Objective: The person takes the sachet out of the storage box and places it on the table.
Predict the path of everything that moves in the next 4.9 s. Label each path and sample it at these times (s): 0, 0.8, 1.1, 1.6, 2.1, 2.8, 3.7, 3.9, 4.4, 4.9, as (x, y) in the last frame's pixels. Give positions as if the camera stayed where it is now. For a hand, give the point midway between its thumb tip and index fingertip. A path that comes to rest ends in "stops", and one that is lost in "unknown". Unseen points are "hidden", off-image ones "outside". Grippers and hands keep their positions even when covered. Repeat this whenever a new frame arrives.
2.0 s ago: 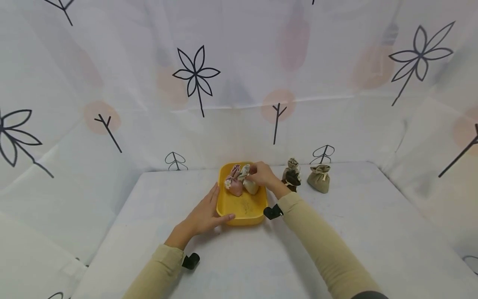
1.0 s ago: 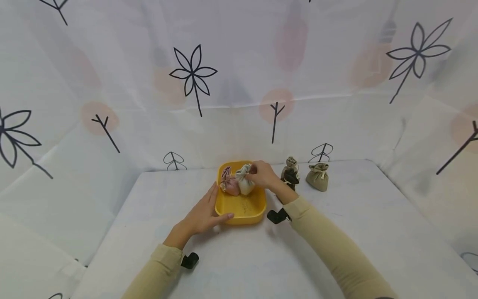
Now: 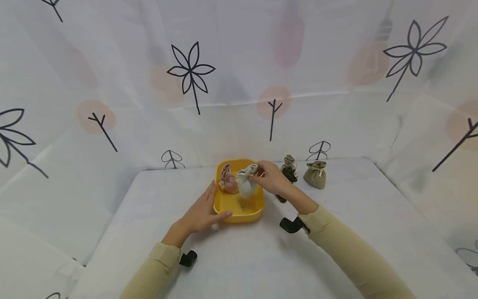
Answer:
white cloth sachet: (246, 183) (256, 189) (263, 192) (280, 196) (295, 195) (305, 191) (303, 186) stops
right hand: (256, 176) (268, 183) (275, 187) (290, 190) (305, 191) (316, 185) (313, 181) (314, 181) (317, 183) (315, 187)

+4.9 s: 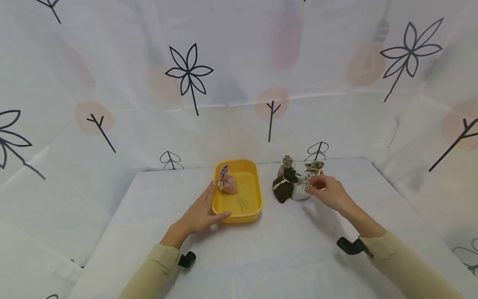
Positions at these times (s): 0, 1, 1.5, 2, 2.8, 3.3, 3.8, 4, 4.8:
right hand: (314, 187) (274, 182) (255, 177) (241, 173) (233, 175) (231, 175) (233, 173) stops

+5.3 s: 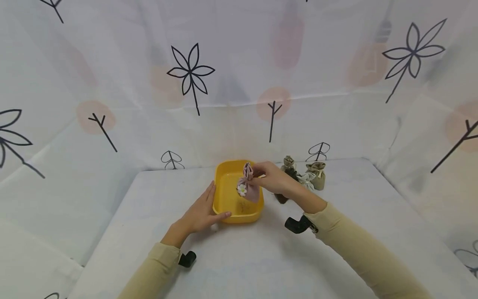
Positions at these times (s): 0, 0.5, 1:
pink sachet with flower: (249, 186) (285, 194) (309, 202)
right hand: (253, 180) (291, 188) (316, 197)

